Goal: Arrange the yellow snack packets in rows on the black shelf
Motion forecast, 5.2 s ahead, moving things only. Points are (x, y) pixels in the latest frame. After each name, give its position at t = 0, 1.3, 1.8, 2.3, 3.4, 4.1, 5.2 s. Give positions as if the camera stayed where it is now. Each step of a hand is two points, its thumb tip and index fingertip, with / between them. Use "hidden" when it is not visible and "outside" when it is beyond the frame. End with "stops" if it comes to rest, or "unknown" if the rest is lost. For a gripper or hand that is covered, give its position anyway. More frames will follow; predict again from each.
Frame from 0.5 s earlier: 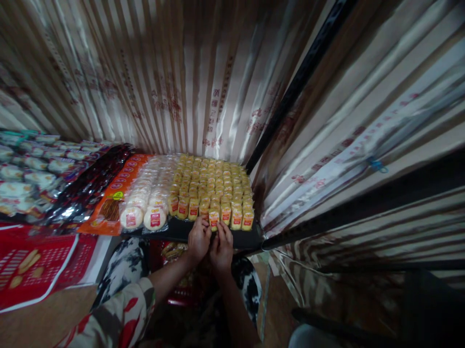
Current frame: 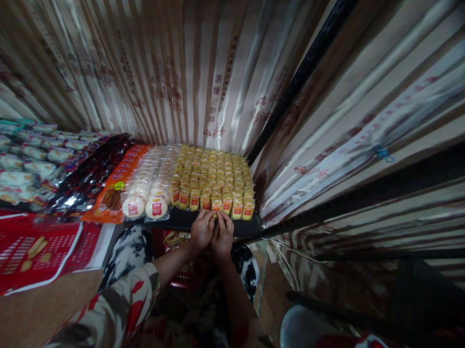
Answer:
yellow snack packet with red label: hidden hidden hidden hidden (184, 227) (179, 207) (177, 202)

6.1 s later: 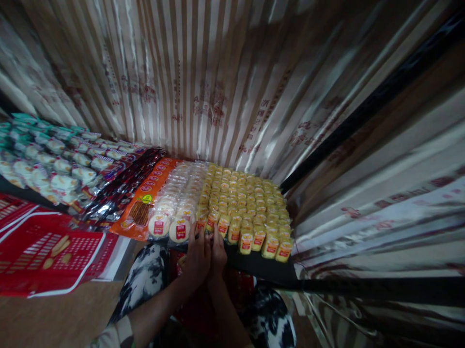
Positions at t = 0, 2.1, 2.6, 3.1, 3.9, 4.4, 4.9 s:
yellow snack packet with red label: hidden hidden hidden hidden (198, 279) (204, 274) (212, 238)

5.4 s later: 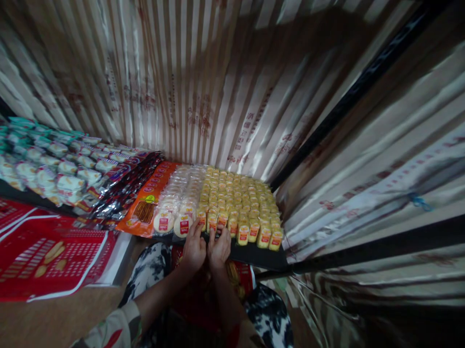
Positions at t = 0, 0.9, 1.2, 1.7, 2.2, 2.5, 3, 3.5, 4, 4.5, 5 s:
left hand: (200, 240)/(204, 224) (202, 237)/(206, 223) (214, 223)/(220, 211) (215, 216)/(217, 210) (217, 215)/(215, 209) (212, 219)/(212, 208) (200, 228)/(203, 218) (205, 226)/(205, 216) (200, 240)/(207, 231) (199, 291)/(210, 284) (203, 273)/(212, 274)
right hand: (215, 229)/(216, 228) (215, 226)/(215, 228) (215, 228)/(215, 228) (214, 230)/(215, 227) (212, 228)/(215, 225) (213, 226)/(215, 225) (213, 225)/(216, 226) (214, 226)/(215, 225) (218, 235)/(217, 233) (209, 281)/(204, 277) (220, 231)/(222, 220)

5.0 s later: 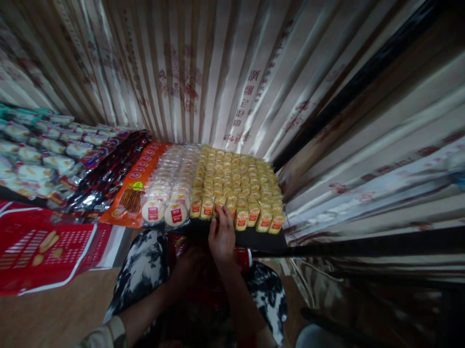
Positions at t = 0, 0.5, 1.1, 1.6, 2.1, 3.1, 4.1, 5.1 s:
left hand: (199, 259)/(208, 260) (206, 255)/(212, 258) (204, 263)/(211, 268) (211, 234)/(221, 235) (233, 201)/(236, 199) (237, 207)/(240, 204) (236, 209)/(238, 207) (238, 199)/(240, 198)
right hand: (216, 219)/(217, 207) (216, 220)/(216, 207) (223, 231)/(222, 217) (222, 230)/(226, 215) (221, 231)/(226, 216) (222, 230)/(228, 215) (239, 234)/(243, 217) (241, 233)/(243, 217)

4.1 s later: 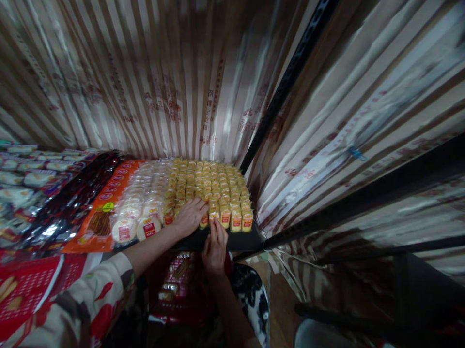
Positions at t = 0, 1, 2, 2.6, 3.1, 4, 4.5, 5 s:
left hand: (205, 213)/(209, 211) (208, 203)/(210, 202) (208, 233)/(218, 224) (216, 221)/(223, 216) (223, 207)/(223, 206) (227, 225)/(229, 217) (226, 223)/(230, 219) (237, 210)/(237, 204)
right hand: (211, 237)/(212, 220) (212, 236)/(212, 220) (221, 237)/(222, 222) (221, 232)/(223, 219) (220, 232)/(223, 219) (222, 234)/(221, 221) (235, 236)/(237, 223) (235, 236)/(239, 223)

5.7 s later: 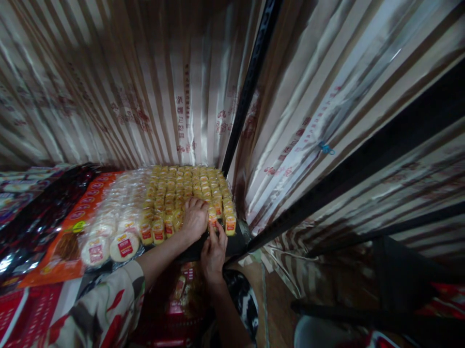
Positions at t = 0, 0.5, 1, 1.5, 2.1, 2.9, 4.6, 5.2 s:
yellow snack packet with red label: hidden (193, 229) (197, 226) (199, 229) (197, 233) (196, 227) (205, 232) (205, 232)
left hand: (207, 211)/(210, 208) (193, 255)/(201, 241) (187, 249)/(195, 231) (192, 218)/(195, 210) (198, 212)/(199, 207) (193, 259)/(203, 250) unknown
right hand: (211, 239)/(210, 222) (212, 238)/(212, 223) (213, 237)/(213, 222) (206, 234)/(209, 224) (203, 233)/(203, 223) (211, 237)/(213, 224) unknown

